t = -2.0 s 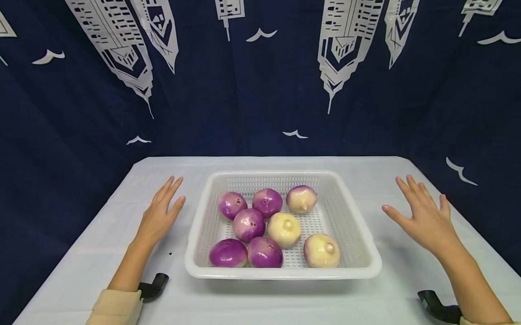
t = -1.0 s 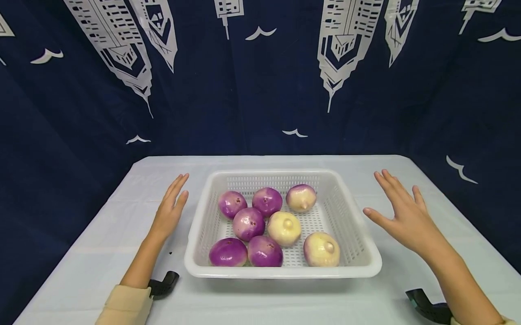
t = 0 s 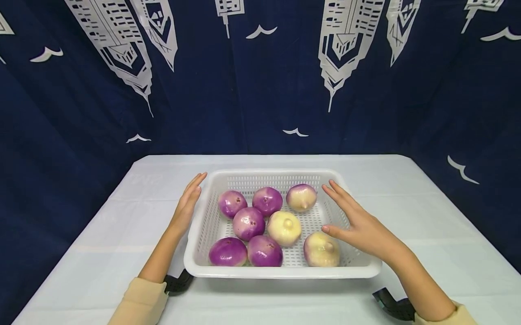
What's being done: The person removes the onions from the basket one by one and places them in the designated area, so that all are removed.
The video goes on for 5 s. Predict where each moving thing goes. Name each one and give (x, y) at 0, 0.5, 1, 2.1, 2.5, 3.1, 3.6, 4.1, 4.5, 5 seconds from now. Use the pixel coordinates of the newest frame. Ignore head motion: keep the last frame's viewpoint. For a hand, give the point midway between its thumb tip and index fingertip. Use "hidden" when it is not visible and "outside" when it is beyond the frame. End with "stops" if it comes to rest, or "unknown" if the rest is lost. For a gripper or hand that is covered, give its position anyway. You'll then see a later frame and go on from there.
cream and purple onion: (322, 250) (322, 250) (322, 250) (322, 250) (315, 250) (313, 250) (311, 242) (312, 238) (317, 231) (327, 219)
left hand: (208, 181) (212, 182) (214, 187) (218, 202) stops
right hand: (329, 207) (322, 213) (315, 222) (311, 241) (310, 247) (310, 249) (307, 239) (309, 237) (314, 232) (327, 219)

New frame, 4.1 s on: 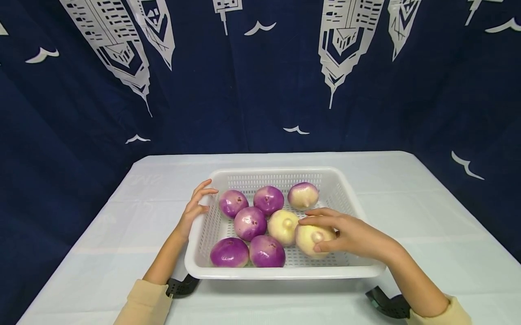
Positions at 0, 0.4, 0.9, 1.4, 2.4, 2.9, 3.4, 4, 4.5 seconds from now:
cream and purple onion: (315, 238) (319, 231) (330, 219) (338, 200) (364, 178) (374, 176) (372, 185) (365, 196) (362, 200)
right hand: (312, 237) (317, 231) (330, 218) (340, 198) (375, 170) (385, 168) (383, 176) (372, 186) (370, 190)

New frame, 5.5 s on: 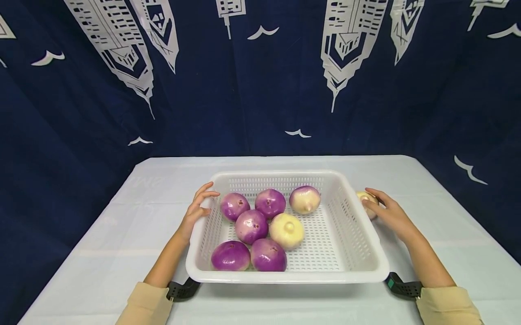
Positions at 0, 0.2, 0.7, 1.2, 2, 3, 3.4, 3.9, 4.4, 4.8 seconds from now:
right hand: (371, 193) (373, 191) (381, 180) (387, 173) (369, 175) (338, 192) (337, 194) (331, 194) (323, 192) (318, 191)

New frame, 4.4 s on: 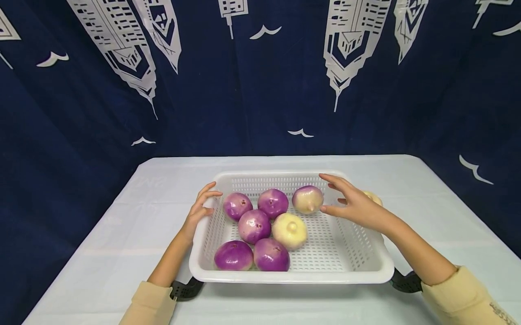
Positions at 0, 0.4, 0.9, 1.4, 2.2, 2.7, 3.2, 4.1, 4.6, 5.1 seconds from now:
purple onion with cream top: (308, 200) (308, 200) (308, 200) (306, 200) (306, 204) (311, 199) (316, 197) (350, 183) (381, 180) (402, 180)
right hand: (326, 192) (321, 191) (315, 192) (309, 196) (308, 200) (311, 196) (319, 194) (355, 184) (386, 179) (406, 176)

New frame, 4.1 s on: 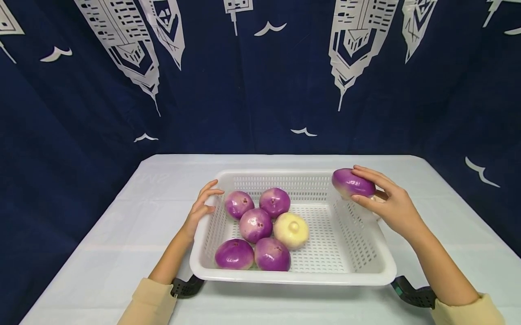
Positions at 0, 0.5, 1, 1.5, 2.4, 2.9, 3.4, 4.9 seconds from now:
purple onion with cream top: (353, 184) (386, 181) (407, 182) (412, 193) (402, 204) stops
right hand: (358, 184) (390, 180) (411, 178) (413, 187) (405, 198) (405, 195) (415, 187) (379, 185)

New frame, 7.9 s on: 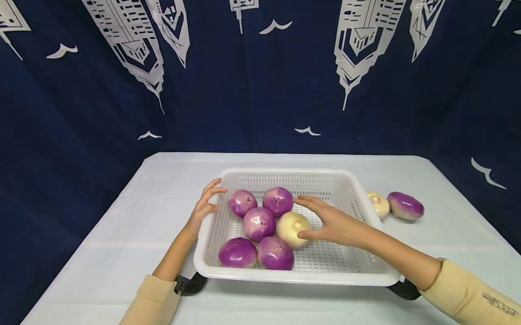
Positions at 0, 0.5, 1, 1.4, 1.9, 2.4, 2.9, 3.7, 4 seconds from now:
right hand: (301, 217) (297, 221) (296, 221) (295, 229) (295, 230) (296, 230) (296, 229) (298, 234) (299, 235)

